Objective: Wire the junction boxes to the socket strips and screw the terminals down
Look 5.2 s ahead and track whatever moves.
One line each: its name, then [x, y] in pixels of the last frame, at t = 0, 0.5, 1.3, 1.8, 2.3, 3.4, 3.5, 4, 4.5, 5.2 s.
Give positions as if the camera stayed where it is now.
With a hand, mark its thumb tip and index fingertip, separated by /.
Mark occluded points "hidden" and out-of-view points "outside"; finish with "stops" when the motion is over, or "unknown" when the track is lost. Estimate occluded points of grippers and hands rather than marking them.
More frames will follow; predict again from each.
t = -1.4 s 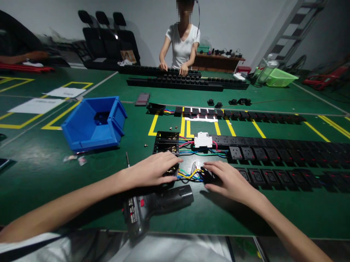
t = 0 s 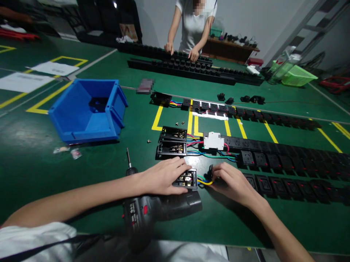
open black junction box: [183, 179] [183, 178] [183, 175] [180, 176] [179, 177] [181, 175] [180, 176] [177, 175] [177, 175] [182, 176]
small brass screw: [183, 123] [183, 123] [183, 123] [183, 123] hidden hidden hidden [193, 198] [190, 187] [184, 176]
left hand: [187, 191]/[192, 170] [187, 190]/[192, 168] [187, 185]/[193, 165] [186, 187]/[191, 165] [185, 187]/[190, 166] [184, 186]/[189, 168] [184, 186]/[188, 170] [191, 215]/[196, 195] [190, 193]/[191, 189] [182, 184]/[182, 183]
right hand: [212, 183]/[216, 179] [212, 182]/[217, 186] [217, 184]/[216, 179] [199, 131]/[196, 128] [177, 125]/[175, 123] [147, 150]/[146, 149] [160, 159]/[160, 157] [200, 209]/[193, 206] [205, 201]/[199, 195] [204, 183]/[203, 181]

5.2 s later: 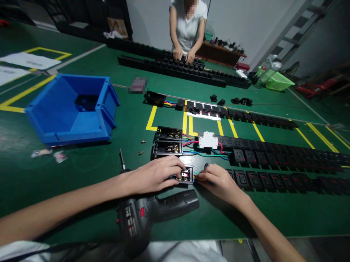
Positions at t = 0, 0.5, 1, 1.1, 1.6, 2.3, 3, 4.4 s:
black cordless drill: [149, 212] [149, 212] [149, 212] [149, 212] [147, 212] [145, 215] [142, 227] [244, 197]
left hand: [180, 183]/[180, 182] [181, 181]/[182, 181] [180, 181]/[182, 180] [180, 181]/[182, 180] [179, 176]/[181, 175] [178, 173]/[180, 171] [178, 174]/[180, 170] [181, 174]/[185, 169]
right hand: [201, 181]/[200, 179] [201, 181]/[199, 180] [200, 182]/[198, 178] [200, 182]/[198, 178] [175, 224]/[167, 206] [153, 223]/[144, 210] [150, 239]/[134, 205] [249, 207]/[232, 214]

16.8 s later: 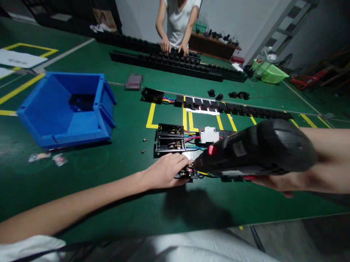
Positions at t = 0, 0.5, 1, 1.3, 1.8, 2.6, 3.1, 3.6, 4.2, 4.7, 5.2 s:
black cordless drill: hidden hidden [196, 230] [175, 220] [155, 212] [142, 203] stops
black socket strip with coloured wires: [282, 178] [282, 178] [282, 178] [282, 178] [282, 178] [282, 178] [278, 165] [275, 160] [275, 160] [278, 163] [280, 162]

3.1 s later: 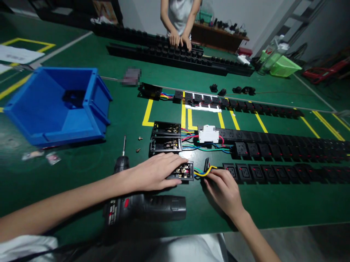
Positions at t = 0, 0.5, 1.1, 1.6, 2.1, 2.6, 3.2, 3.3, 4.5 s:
black socket strip with coloured wires: [283, 174] [279, 167] [280, 167] [283, 171] [287, 172] [289, 168] [296, 174] [297, 175] [305, 179]
small brass screw: [138, 150] [138, 150] [138, 150] [138, 150] [138, 150] [139, 151] [141, 153] [143, 154] [185, 174]
left hand: [181, 182]/[189, 162] [181, 181]/[187, 161] [181, 183]/[188, 162] [181, 182]/[187, 162] [181, 182]/[187, 161] [148, 156]/[147, 147] [142, 155]/[142, 153] [145, 156]/[144, 155] [186, 180]/[187, 179]
right hand: [209, 181]/[208, 176] [209, 179]/[205, 175] [208, 179]/[205, 177] [204, 180]/[201, 176] [199, 181]/[196, 179] [200, 180]/[197, 180] [199, 179]/[197, 179] stops

